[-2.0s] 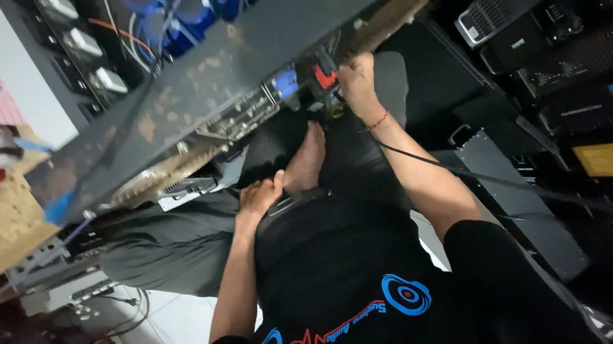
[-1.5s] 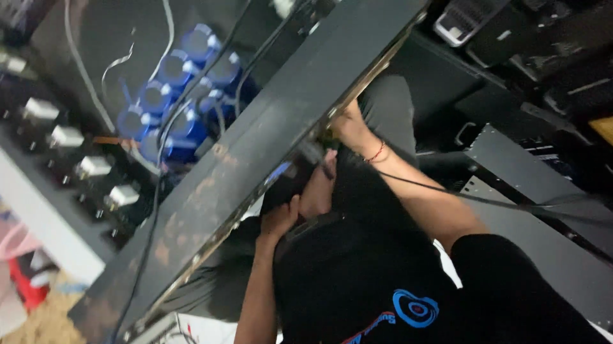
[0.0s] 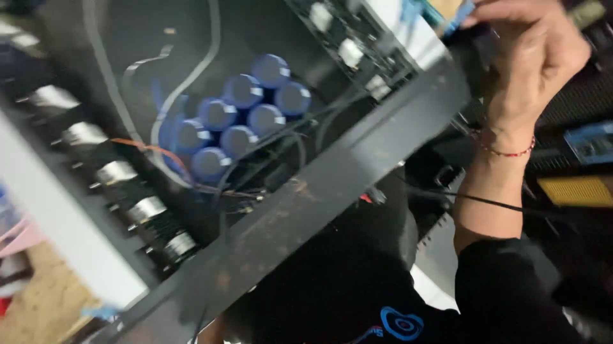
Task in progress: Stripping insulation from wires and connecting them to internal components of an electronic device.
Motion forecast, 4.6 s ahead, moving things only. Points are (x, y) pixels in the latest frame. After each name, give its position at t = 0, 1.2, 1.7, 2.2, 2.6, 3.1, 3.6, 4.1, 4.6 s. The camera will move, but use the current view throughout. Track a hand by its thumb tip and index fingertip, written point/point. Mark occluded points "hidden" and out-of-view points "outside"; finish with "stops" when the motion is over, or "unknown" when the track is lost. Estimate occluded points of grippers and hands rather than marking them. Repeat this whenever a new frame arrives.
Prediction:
short black wire with blue connector: (107, 315) (107, 315) (107, 315) (107, 315) (107, 315) (112, 321) (148, 326) (103, 238) (112, 176)
black wire with blue connector: (220, 253) (220, 253) (220, 253) (220, 253) (220, 253) (240, 155) (321, 172) (228, 120) (186, 140)
left hand: (192, 317)/(183, 317) outside/(11, 263) (46, 293)/(33, 285) outside outside outside/(83, 312) outside/(134, 316) (28, 250)/(28, 235) (23, 108)/(24, 168)

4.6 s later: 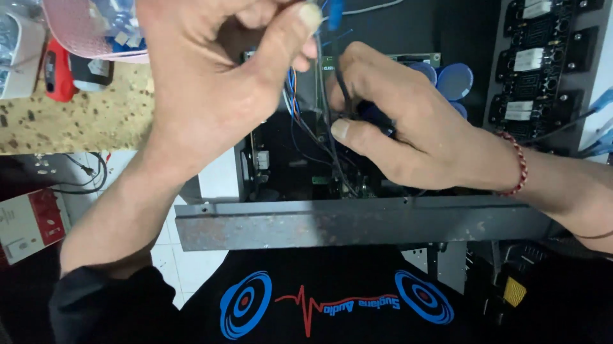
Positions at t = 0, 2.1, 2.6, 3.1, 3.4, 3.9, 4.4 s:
short black wire with blue connector: (324, 119) (235, 214) (240, 197) stops
black wire with blue connector: (343, 86) (283, 230) stops
long black wire with blue connector: hidden (533, 109) (415, 120) (226, 138) (277, 156) (284, 148) (287, 160)
left hand: (301, 4)/(266, 62) (175, 209)/(192, 165) (232, 193)/(241, 138) (279, 168)/(262, 185) (241, 191)/(230, 201) (215, 175)/(248, 148) (235, 176)/(253, 149)
right hand: (337, 124)/(336, 118) outside unknown

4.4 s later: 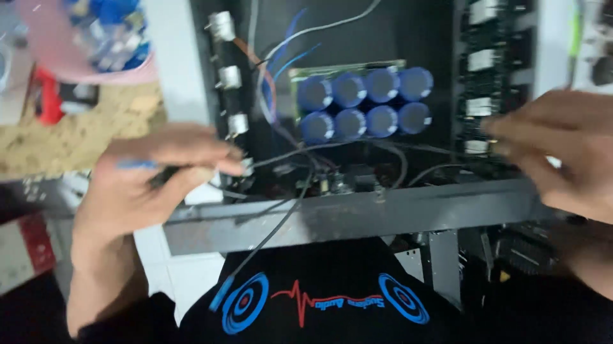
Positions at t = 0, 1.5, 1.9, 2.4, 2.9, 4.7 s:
open amplifier chassis: (359, 76) (359, 76) (360, 66) (351, 78) (353, 66) (356, 107)
long black wire with blue connector: (263, 162) (394, 100) (588, 169) (566, 151) (555, 147) (546, 182)
left hand: (210, 175)/(226, 150) (48, 224)/(57, 196) (174, 236)/(182, 208) (169, 215)/(172, 210) (171, 211)/(172, 210) (178, 224)/(178, 225)
right hand: (499, 148)/(475, 126) (388, 108)/(381, 93) (563, 148)/(575, 154) (570, 153)/(568, 115) (569, 154)/(566, 120) (566, 208)/(554, 173)

